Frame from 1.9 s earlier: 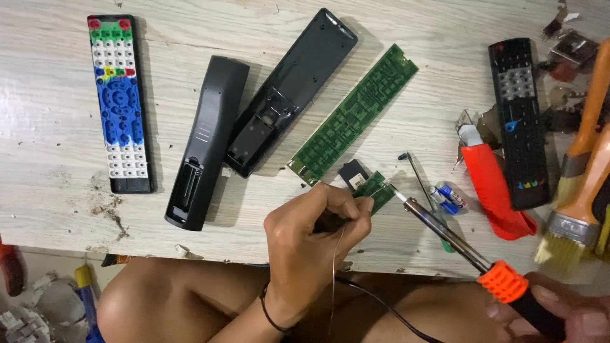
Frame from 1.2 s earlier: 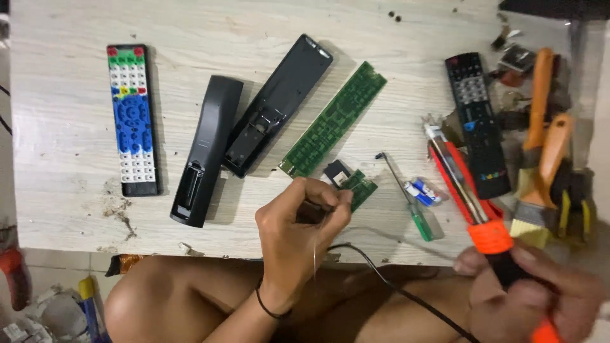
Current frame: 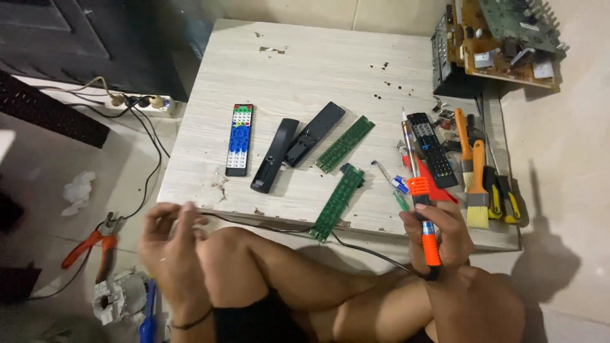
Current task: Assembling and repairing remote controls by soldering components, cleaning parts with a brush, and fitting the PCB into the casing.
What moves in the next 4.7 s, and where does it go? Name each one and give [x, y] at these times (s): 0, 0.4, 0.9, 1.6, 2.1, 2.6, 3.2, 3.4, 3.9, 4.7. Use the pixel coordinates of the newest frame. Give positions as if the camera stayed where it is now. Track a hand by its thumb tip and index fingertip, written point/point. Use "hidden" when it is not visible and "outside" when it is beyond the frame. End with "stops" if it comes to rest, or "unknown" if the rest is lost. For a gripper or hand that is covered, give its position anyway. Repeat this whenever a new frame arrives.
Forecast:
orange and black soldering iron: [418, 188] [427, 183] [435, 183] [417, 188] [361, 194] [351, 197] outside [62, 200] [162, 222] [184, 228]
left hand: [193, 208]/[179, 207] [149, 231]/[144, 229] [162, 239]/[158, 236] [181, 253]/[175, 239] [375, 273]/[361, 231] [353, 263]/[354, 233] [54, 246]/[40, 229] [93, 240]/[88, 228] [169, 248]/[172, 247] [191, 252]/[184, 256]
right hand: [403, 213]/[424, 208] [412, 208]/[428, 204] [420, 209]/[434, 204] [409, 242]/[404, 236] [360, 235]/[353, 216] [351, 241]/[333, 219] [393, 199]/[397, 176] [391, 199]/[393, 172] stops

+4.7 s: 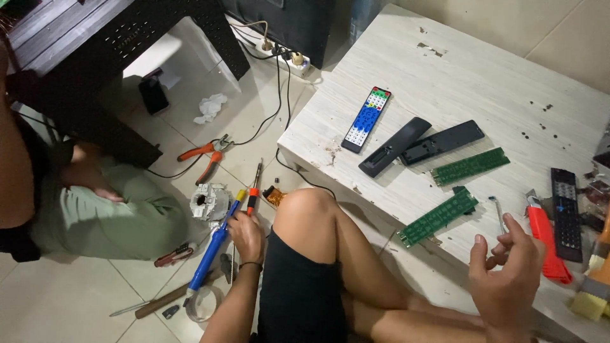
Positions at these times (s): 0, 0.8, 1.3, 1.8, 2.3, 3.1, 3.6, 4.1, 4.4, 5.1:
orange and black soldering iron: [254, 192] [254, 194] [242, 201] [238, 206] [244, 211] stops
left hand: [253, 216]/[245, 217] [251, 214]/[240, 212] [236, 222]/[229, 220] [239, 226]/[229, 224] [374, 249]/[385, 239] [520, 290]/[500, 281] [516, 284]/[501, 282] [512, 283]/[501, 280] [500, 263]/[485, 255] [455, 242]/[447, 206]
right hand: [482, 243]/[507, 217] [480, 244]/[502, 218] [480, 246]/[499, 220] [477, 247]/[498, 221] [459, 257]/[461, 246] [483, 299]/[488, 279] [485, 334]/[483, 295] [475, 317]/[481, 286] [500, 272]/[516, 251] [546, 249]/[553, 241]

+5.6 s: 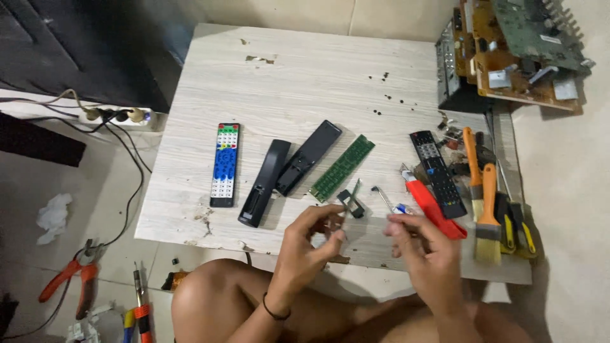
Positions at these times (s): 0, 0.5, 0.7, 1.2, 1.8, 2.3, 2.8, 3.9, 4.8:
green circuit board with brown back: [345, 212] [367, 214] [376, 207] [388, 198] [387, 203] [386, 194] [389, 196] [447, 181] [406, 189]
flat black remote back casing: [308, 157] [308, 157] [308, 150] [313, 121] [309, 185] [327, 193] [325, 188] [293, 190] [293, 190]
curved black remote back casing: [264, 183] [264, 183] [264, 183] [264, 183] [264, 183] [264, 183] [264, 183] [268, 177] [261, 155]
left hand: [345, 239]/[340, 215] [337, 215]/[332, 192] [307, 181]/[305, 161] [323, 143]/[305, 111] [301, 184]/[317, 162] [320, 202]/[320, 175] [317, 205]/[316, 169] [268, 201]/[253, 171] [270, 185]/[256, 157]
right hand: [394, 232]/[392, 218] [365, 240]/[362, 228] [375, 230]/[371, 218] [393, 221]/[385, 208] [393, 225]/[387, 204] [379, 210]/[384, 199] [376, 210]/[385, 204] [448, 203]/[448, 185] [414, 207]/[410, 192]

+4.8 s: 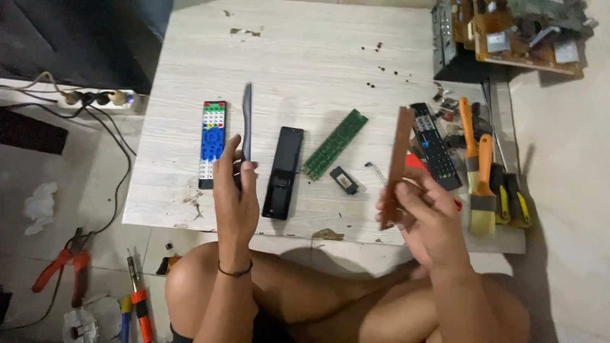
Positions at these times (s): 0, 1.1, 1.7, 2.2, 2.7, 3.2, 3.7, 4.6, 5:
green circuit board with brown back: [397, 168] [405, 179] [384, 185] [390, 185] [401, 200] [404, 202] [373, 180] [342, 169] [337, 169]
curved black remote back casing: [246, 135] [320, 170] [314, 170] [300, 173] [301, 175] [312, 173] [307, 170] [312, 163] [306, 164]
left hand: [256, 166]/[241, 137] [318, 206]/[332, 169] [322, 219]/[330, 174] [329, 230]/[340, 174] [327, 248]/[348, 186] [331, 248]/[351, 190] [350, 240]/[346, 185] [341, 220]/[332, 173] [338, 217]/[327, 171]
right hand: [405, 186]/[401, 170] [381, 204]/[385, 180] [372, 201]/[387, 199] [370, 210]/[385, 207] [385, 227]/[390, 205] [387, 225]/[400, 201] [370, 221]/[386, 187] [350, 221]/[359, 187] [345, 222]/[351, 191]

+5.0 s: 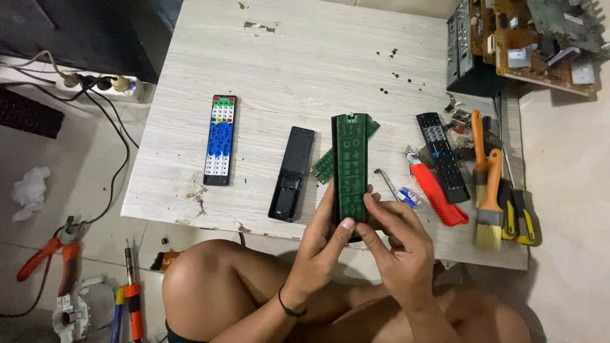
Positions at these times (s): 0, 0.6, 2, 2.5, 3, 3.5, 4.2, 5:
green circuit board with brown back: [352, 176] [348, 175] [340, 175] [329, 186] [327, 186] [324, 188] [323, 188] [317, 185]
curved black remote back casing: [348, 178] [347, 176] [321, 191] [317, 196] [315, 195] [314, 196] [318, 195] [307, 192]
left hand: [352, 226]/[342, 177] [351, 224]/[344, 174] [337, 241]/[341, 186] [344, 247]/[332, 169] [347, 249]/[329, 170] [344, 245]/[328, 168] [348, 246]/[332, 168] [340, 240]/[326, 168]
right hand: [356, 230]/[364, 199] [356, 231]/[364, 201] [378, 250]/[388, 239] [379, 260]/[382, 250] [380, 255]/[381, 250] [381, 275]/[372, 248] [378, 272]/[370, 252] [351, 261]/[358, 242]

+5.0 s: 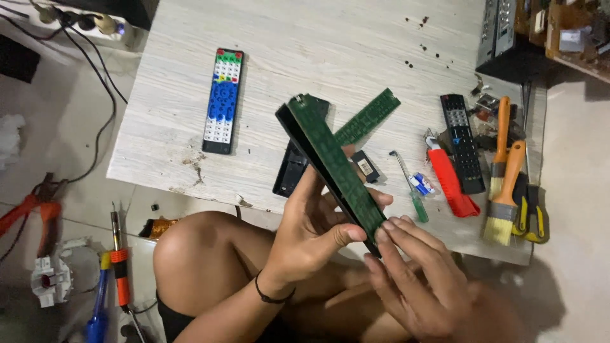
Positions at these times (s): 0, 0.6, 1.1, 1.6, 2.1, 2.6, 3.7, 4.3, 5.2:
green circuit board with brown back: [339, 170] [337, 175] [337, 169] [342, 170] [349, 173] [291, 156] [182, 134] [270, 143] hidden
curved black remote back casing: [330, 177] [333, 177] [333, 172] [348, 167] [347, 175] [295, 155] [185, 135] [271, 146] [351, 195]
remote front casing with colourful keypad: [223, 101] [223, 101] [223, 101] [223, 101] [223, 101] [223, 101] [247, 100] [329, 146] [357, 205]
left hand: [367, 238]/[352, 151] [353, 200]/[359, 157] [352, 190]/[360, 163] [363, 195]/[370, 165] [369, 198]/[373, 177] [302, 165]/[307, 147] [184, 130]/[181, 106] [267, 144]/[279, 123] [348, 212]/[371, 171]
right hand: [368, 255]/[380, 237] [360, 249]/[363, 235] [373, 227]/[381, 198] [371, 226]/[373, 205] [369, 225]/[371, 211] [392, 216]/[393, 193] [245, 136]/[241, 117] [327, 183]/[341, 133] [347, 231]/[382, 196]

